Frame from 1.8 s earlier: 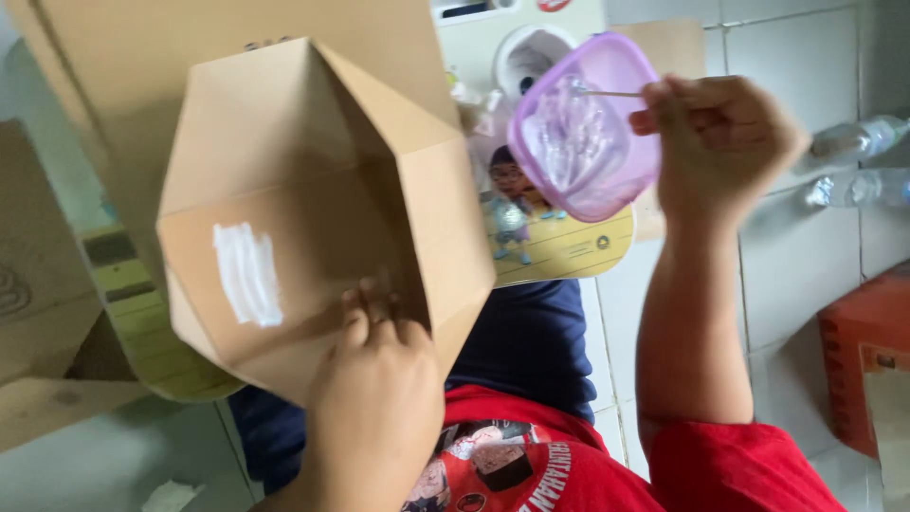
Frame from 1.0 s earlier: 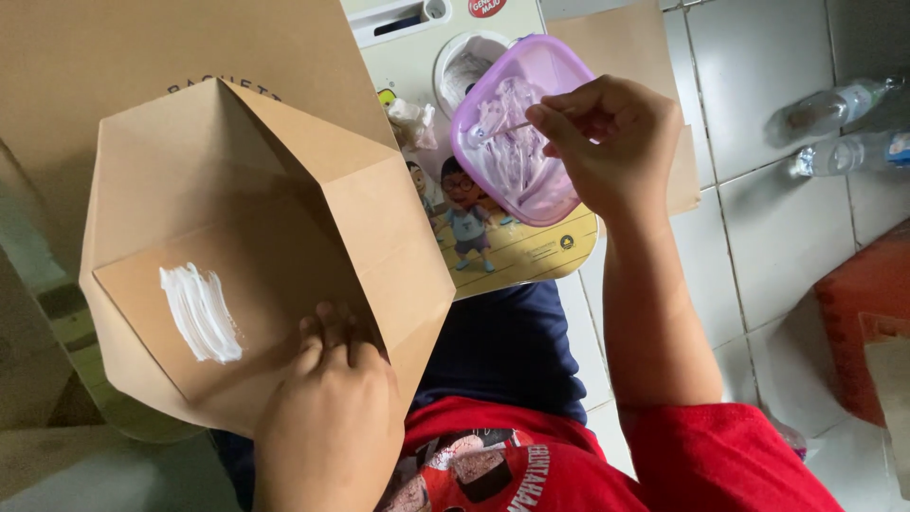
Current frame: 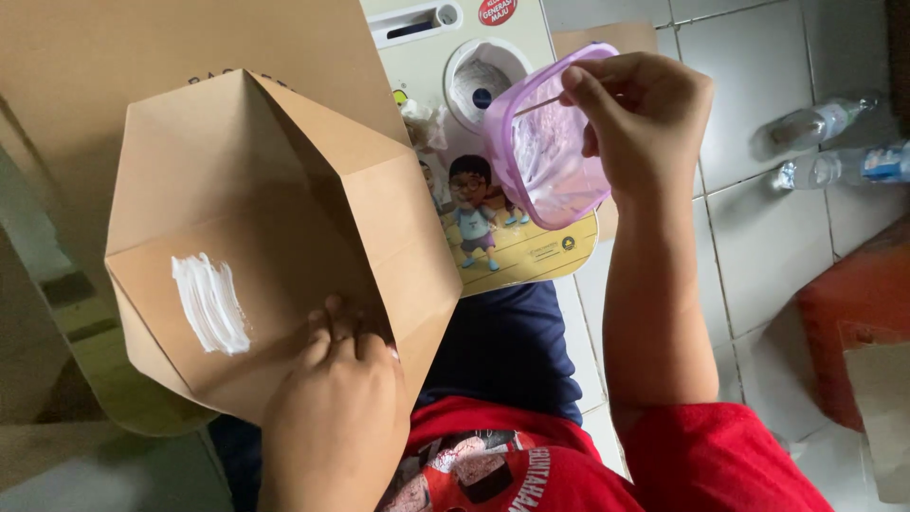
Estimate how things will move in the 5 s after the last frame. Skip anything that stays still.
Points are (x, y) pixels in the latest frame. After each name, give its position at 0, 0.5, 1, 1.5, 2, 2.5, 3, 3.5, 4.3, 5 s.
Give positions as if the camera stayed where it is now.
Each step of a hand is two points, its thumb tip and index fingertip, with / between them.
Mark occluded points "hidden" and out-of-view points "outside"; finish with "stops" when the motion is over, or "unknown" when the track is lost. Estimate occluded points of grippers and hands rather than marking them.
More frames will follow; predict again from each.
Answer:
brown paper bag: (270, 206) (273, 208) (270, 204) (263, 209) (264, 205) (271, 204) (278, 204) (279, 195) (283, 196) (293, 193)
purple plastic glue tub: (555, 137) (572, 141) (556, 133) (551, 133) (557, 122) (570, 81) (542, 108) stops
thin glue applicator stick: (546, 102) (566, 93) (571, 128) (559, 167) (561, 160) (587, 128) (550, 153) (554, 176) (326, 314) (306, 310)
left hand: (385, 354)/(359, 321) (384, 354)/(358, 323) (384, 356)/(359, 327) (376, 359)/(357, 323) (378, 354)/(353, 312) (381, 361)/(355, 330) (380, 361)/(359, 316) (387, 362)/(362, 310) (394, 371)/(376, 330) (401, 369)/(381, 322)
right hand: (565, 70)/(569, 88) (607, 73)/(599, 85) (611, 70)/(618, 101) (548, 140)/(572, 145) (569, 119)/(595, 126) (617, 107)/(643, 122) (601, 116)/(630, 134) (625, 127)/(634, 150) (335, 287)/(347, 300) (347, 282)/(343, 312)

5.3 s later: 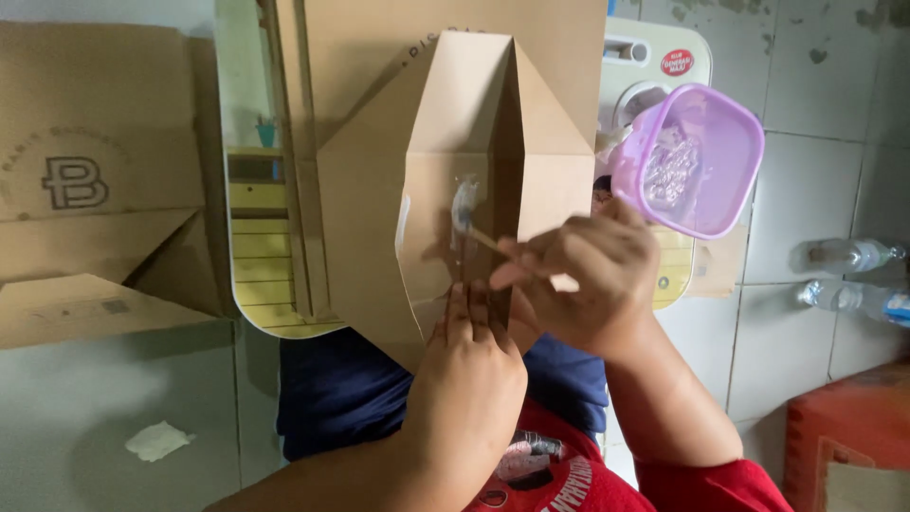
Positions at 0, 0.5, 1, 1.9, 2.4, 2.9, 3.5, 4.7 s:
brown paper bag: (458, 159) (458, 154) (457, 156) (455, 153) (454, 154) (458, 154) (482, 160) (502, 157)
thin glue applicator stick: (492, 243) (495, 258) (500, 268) (502, 225) (510, 196) (578, 227) (753, 176) (703, 139)
left hand: (498, 345)/(490, 294) (498, 344)/(489, 297) (495, 347)/(490, 300) (498, 344)/(483, 306) (498, 348)/(481, 316) (504, 353)/(491, 308) (604, 302)/(573, 299) (614, 324)/(572, 270)
right hand: (492, 250)/(530, 276) (503, 256)/(514, 278) (516, 255)/(526, 266) (540, 233)/(542, 263) (534, 224)/(562, 245) (658, 239)/(681, 250) (822, 186)/(829, 226) (718, 131)/(746, 153)

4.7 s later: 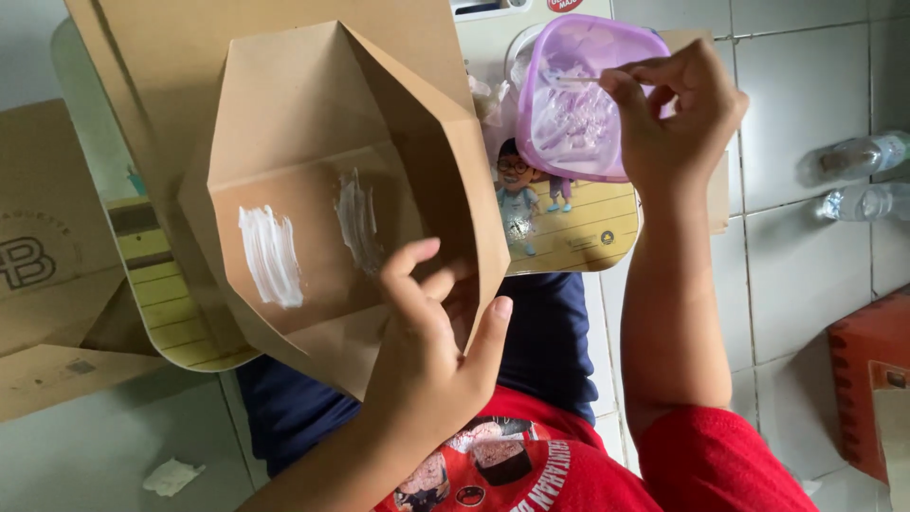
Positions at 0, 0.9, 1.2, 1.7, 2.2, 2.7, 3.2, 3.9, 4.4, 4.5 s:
brown paper bag: (334, 159) (323, 169) (319, 171) (326, 164) (332, 172) (346, 163) (350, 162) (355, 155) stops
purple plastic glue tub: (591, 100) (573, 95) (570, 94) (576, 80) (557, 82) stops
thin glue applicator stick: (594, 80) (553, 73) (546, 87) (549, 95) (594, 108) (435, 215) (425, 166) (441, 253) (437, 259) (441, 253)
left hand: (501, 306)/(449, 257) (534, 326)/(489, 254) (532, 328)/(489, 259) (525, 327)/(475, 269) (547, 322)/(489, 234) (533, 310)/(503, 252) (538, 314)/(499, 230) (530, 327)/(522, 266) (531, 336)/(524, 270) (530, 330)/(518, 265)
right hand: (611, 67)/(640, 84) (575, 54)/(616, 63) (560, 56)/(599, 66) (573, 38)/(600, 51) (710, 43)/(729, 69) (487, 192)/(457, 227) (481, 164)/(465, 197) (484, 229)/(460, 265) (492, 239)/(457, 268) (502, 231)/(473, 264)

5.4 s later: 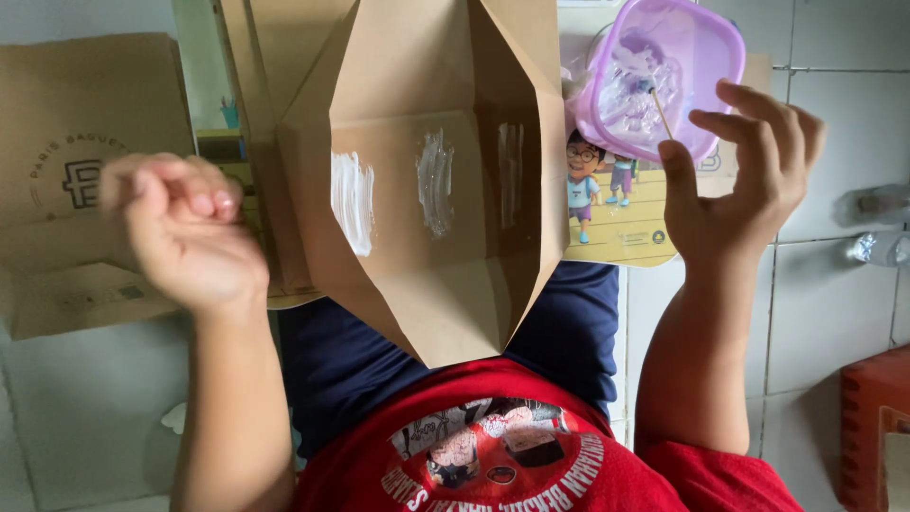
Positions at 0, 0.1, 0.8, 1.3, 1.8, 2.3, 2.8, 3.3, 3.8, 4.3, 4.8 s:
left hand: (158, 179)/(179, 191) (177, 172)/(192, 178) (190, 151)/(213, 164) (188, 144)/(207, 161) (154, 193)/(171, 196) (359, 225)/(265, 108) (307, 233)/(246, 111) (313, 230)/(253, 113) (339, 221)/(267, 111) (307, 233)/(258, 117) (290, 235)/(245, 119)
right hand: (668, 132)/(694, 124) (673, 131)/(683, 134) (444, 197)/(434, 174) (425, 236)/(397, 133) (478, 297)/(393, 158) (458, 261)/(376, 155) (464, 267)/(378, 139) (477, 276)/(394, 129) (526, 241)/(464, 138) (510, 202)/(509, 223) (537, 202)/(449, 149)

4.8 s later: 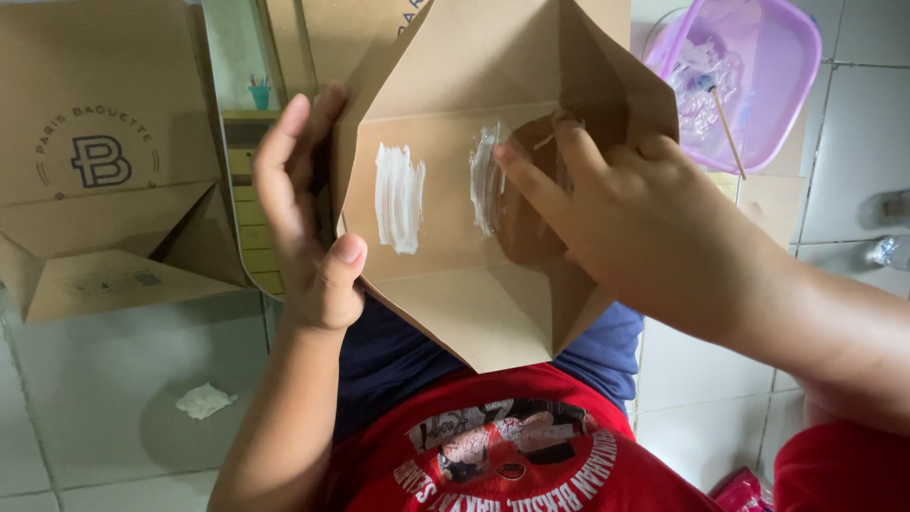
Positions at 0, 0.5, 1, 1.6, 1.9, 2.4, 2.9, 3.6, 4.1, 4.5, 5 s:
brown paper bag: (476, 117) (475, 119) (474, 117) (473, 118) (473, 117) (478, 115) (488, 118) (483, 124) (490, 128) (483, 129) (480, 135)
left hand: (354, 242)/(299, 108) (359, 240)/(301, 108) (357, 239)/(301, 106) (355, 239)/(301, 107) (358, 240)/(300, 106) (365, 241)/(302, 107) (439, 208)/(393, 99) (451, 187)/(415, 107) (444, 195)/(425, 122) (426, 197)/(397, 123) (450, 170)/(429, 91)
right hand: (598, 206)/(509, 146) (612, 171)/(504, 92) (620, 149)/(518, 65) (597, 140)/(503, 69) (600, 147)/(498, 78) (563, 194)/(549, 126) (529, 260)/(568, 125) (507, 253)/(541, 128) (516, 260)/(549, 137) (540, 253)/(579, 148) (513, 221)/(543, 108)

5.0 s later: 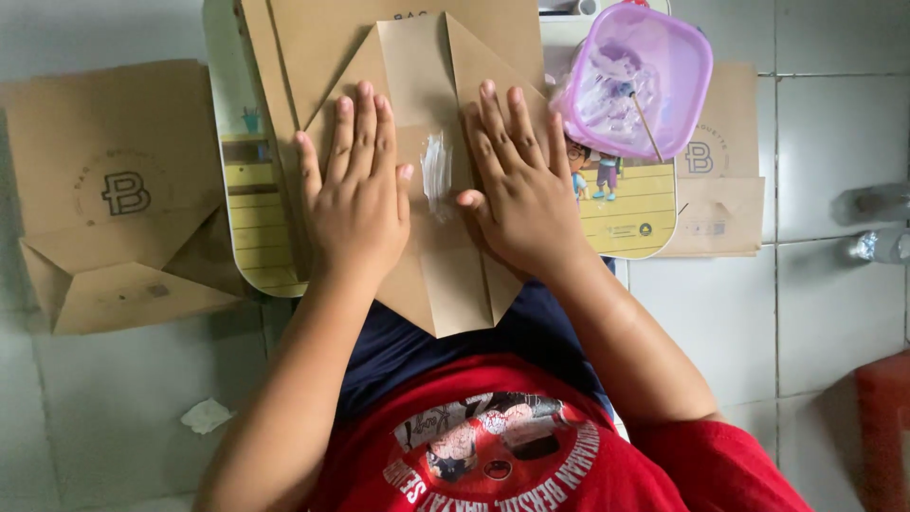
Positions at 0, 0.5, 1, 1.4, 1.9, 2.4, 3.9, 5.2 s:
brown paper bag: (424, 131) (416, 118) (405, 121) (392, 123) (385, 129) (391, 121) (394, 130) (409, 109)
crumpled white tissue: (555, 85) (555, 85) (555, 85) (555, 85) (529, 88) (351, 131) (364, 218) (579, 150)
left hand: (406, 165)/(380, 99) (330, 171)/(254, 108) (317, 178)/(261, 120) (300, 183)/(248, 123) (295, 182)/(240, 129) (270, 194)/(246, 151) (320, 232)/(278, 180) (348, 204)/(357, 205)
right hand: (453, 198)/(475, 106) (535, 231)/(570, 149) (522, 236)/(556, 154) (525, 221)/(559, 146) (554, 122)/(535, 112) (388, 147)/(351, 121) (391, 214)/(386, 214) (584, 179)/(576, 171)

